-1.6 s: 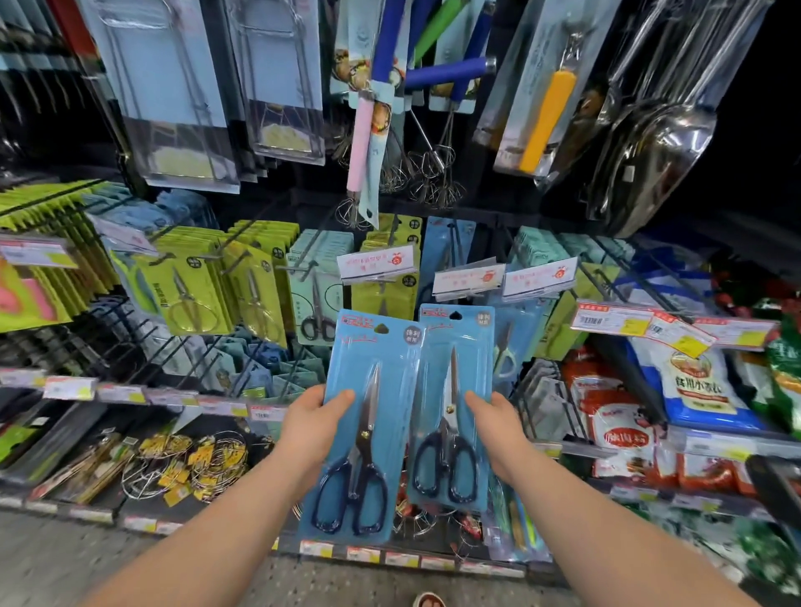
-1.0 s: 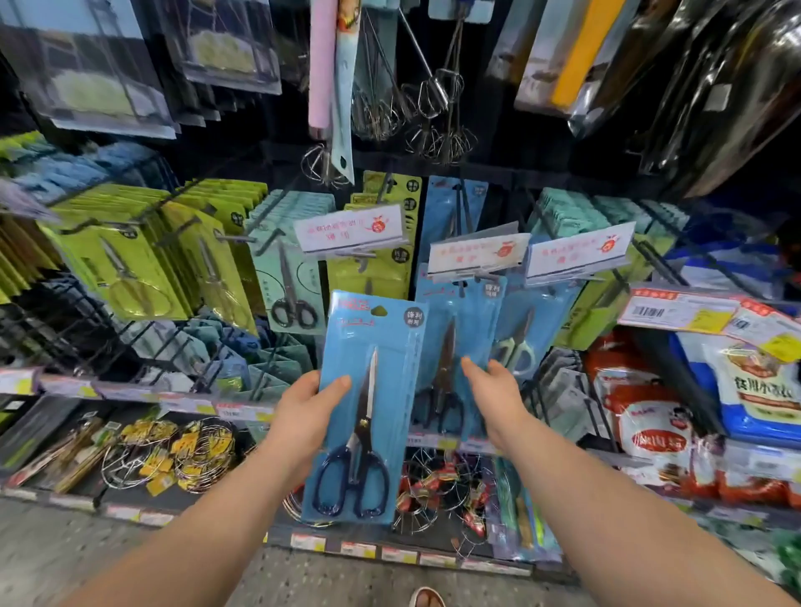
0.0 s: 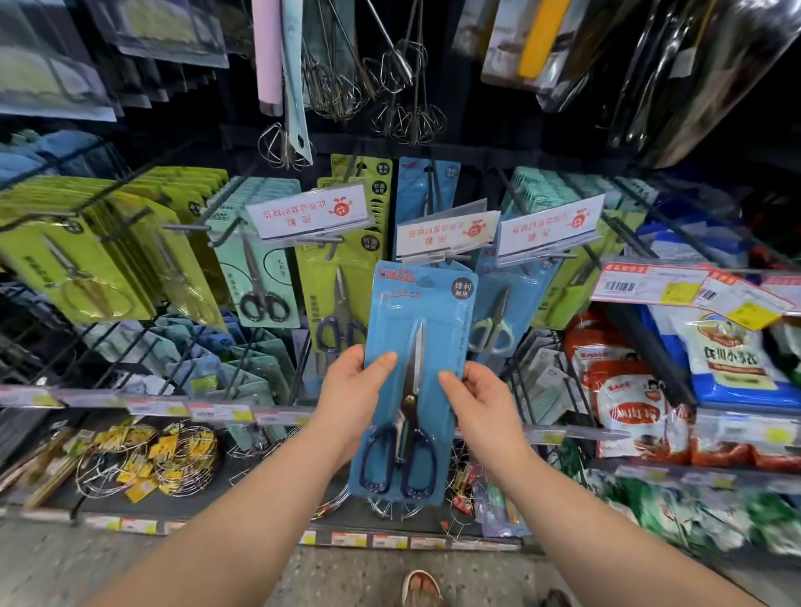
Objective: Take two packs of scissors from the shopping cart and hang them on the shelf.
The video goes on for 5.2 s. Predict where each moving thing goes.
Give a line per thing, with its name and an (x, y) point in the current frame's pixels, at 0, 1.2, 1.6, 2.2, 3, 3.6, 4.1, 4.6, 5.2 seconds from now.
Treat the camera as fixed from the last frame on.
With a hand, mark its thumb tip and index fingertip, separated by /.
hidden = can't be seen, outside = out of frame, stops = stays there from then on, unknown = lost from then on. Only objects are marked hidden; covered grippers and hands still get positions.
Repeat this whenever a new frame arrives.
blue pack of scissors: (413, 382) (421, 313) (422, 308) (431, 294) stops
left hand: (391, 353)/(395, 353) (404, 290)/(391, 298) (409, 322)/(377, 310) (444, 451)/(414, 378) outside unknown
right hand: (439, 373)/(432, 372) (441, 304)/(446, 313) (435, 334)/(443, 338) (512, 463)/(529, 406) unknown

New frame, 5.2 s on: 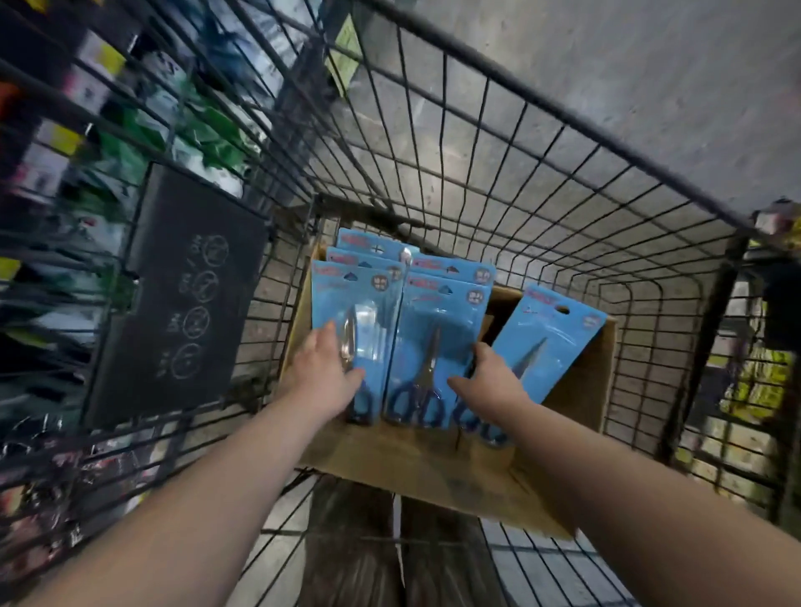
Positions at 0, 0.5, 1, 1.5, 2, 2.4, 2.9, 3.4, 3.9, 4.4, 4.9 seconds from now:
blue pack of scissors: (353, 340) (350, 337) (378, 344) (373, 351) (295, 363) outside hidden hidden hidden hidden hidden
blue pack of scissors: (434, 350) (427, 357) (458, 365) (460, 370) (486, 380) (481, 603) hidden hidden hidden hidden hidden
left hand: (362, 364)/(326, 316) (357, 338)/(317, 313) (358, 348)/(342, 326) (350, 352)/(349, 343) (271, 326)/(269, 317) (49, 576)/(54, 572) unknown
right hand: (450, 374)/(465, 348) (445, 364)/(467, 350) (468, 372)/(470, 372) (478, 374)/(477, 378) (526, 356)/(518, 345) (538, 511)/(504, 481) unknown

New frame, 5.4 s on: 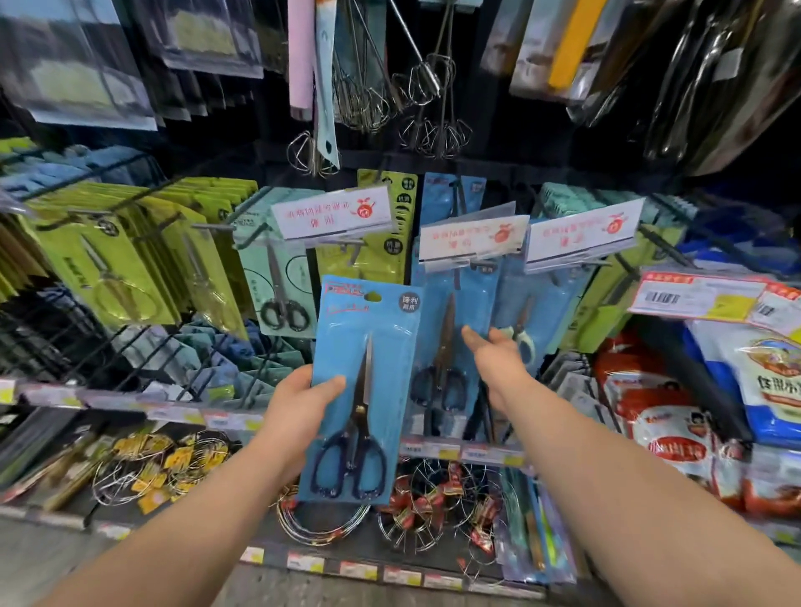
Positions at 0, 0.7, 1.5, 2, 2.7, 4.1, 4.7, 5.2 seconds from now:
blue pack of scissors: (360, 390) (413, 404) (446, 353) (445, 327) stops
blue pack of scissors: (448, 338) (464, 281) hidden hidden hidden hidden hidden hidden
left hand: (340, 378)/(344, 375) (392, 394)/(396, 388) (424, 343)/(420, 339) (423, 320)/(414, 318) (439, 462)/(412, 391) unknown
right hand: (463, 324)/(487, 326) (437, 395)/(433, 396) (463, 346)/(464, 351) (459, 322)/(463, 326) (507, 472)/(527, 413) unknown

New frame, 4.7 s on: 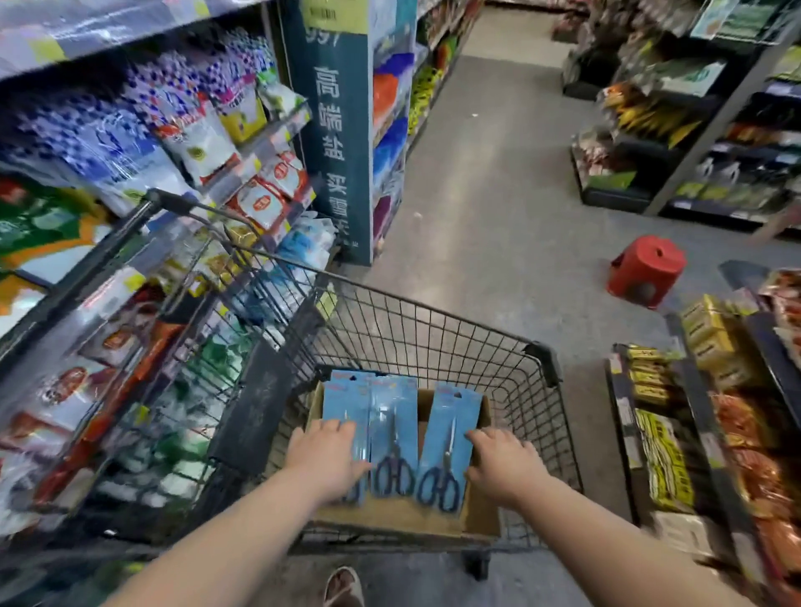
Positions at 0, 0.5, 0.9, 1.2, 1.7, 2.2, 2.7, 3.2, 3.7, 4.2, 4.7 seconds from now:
blue pack of scissors: (394, 438) (394, 438) (394, 438) (394, 438) (391, 431) (409, 448) (391, 431) (351, 405) (318, 402) outside outside
blue pack of scissors: (448, 447) (448, 447) (448, 447) (448, 447) (458, 438) (459, 443) (446, 429) (418, 390) (397, 379) (349, 497) outside
left hand: (373, 454)/(354, 415) (366, 466)/(352, 441) (371, 464)/(356, 443) (385, 448)/(368, 431) (395, 433)/(367, 420) (400, 440)/(387, 432) (382, 426)/(381, 426) (335, 390)/(339, 395) (289, 381)/(295, 392) (172, 606)/outside unknown
right hand: (461, 461)/(464, 429) (454, 476)/(461, 453) (451, 457)/(462, 446) (448, 452)/(475, 445) (463, 447)/(466, 445) (466, 451)/(468, 450) (457, 428)/(459, 432) (433, 382)/(431, 384) (409, 360)/(406, 358) (348, 455)/(341, 455) outside

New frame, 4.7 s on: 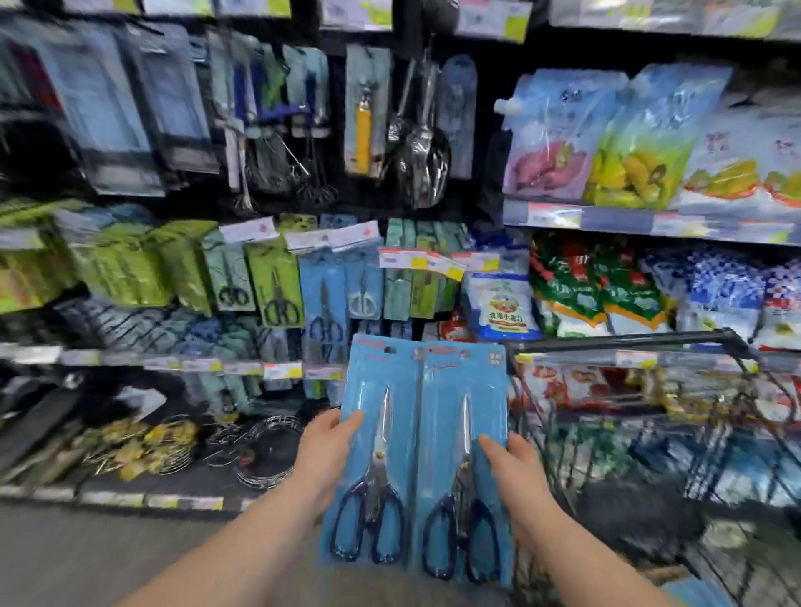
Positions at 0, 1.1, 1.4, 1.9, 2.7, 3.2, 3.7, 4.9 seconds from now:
blue pack of scissors: (377, 451) (251, 330) (260, 325) (267, 325) (259, 317) (275, 317) (297, 321) (320, 302)
blue pack of scissors: (464, 463) (312, 326) (318, 318) (321, 312) (313, 312) (330, 297) (320, 262) hidden
left hand: (360, 415)/(363, 430) (239, 317)/(243, 321) (247, 313)/(251, 317) (253, 314)/(258, 316) (246, 306)/(250, 309) (260, 308)/(264, 310) (286, 313)/(289, 314) (302, 290)/(301, 294)
right hand: (478, 440)/(475, 440) (325, 316)/(325, 318) (328, 308)/(343, 310) (330, 309)/(334, 305) (330, 305)/(327, 304) (333, 295)/(342, 300) (313, 316)/(310, 319) (332, 294)/(332, 298)

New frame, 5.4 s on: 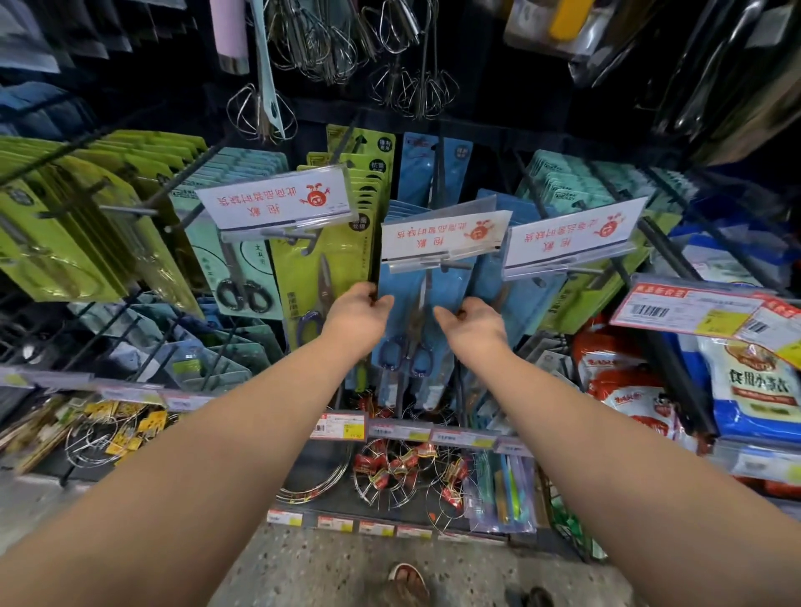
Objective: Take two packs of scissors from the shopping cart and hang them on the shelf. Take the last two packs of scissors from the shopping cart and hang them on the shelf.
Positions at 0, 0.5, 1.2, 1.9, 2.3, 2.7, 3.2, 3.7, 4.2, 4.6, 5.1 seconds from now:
left hand: (387, 293)/(373, 287) (388, 403)/(372, 331) outside/(564, 605) unknown
right hand: (435, 303)/(448, 312) (448, 405)/(474, 356) outside unknown

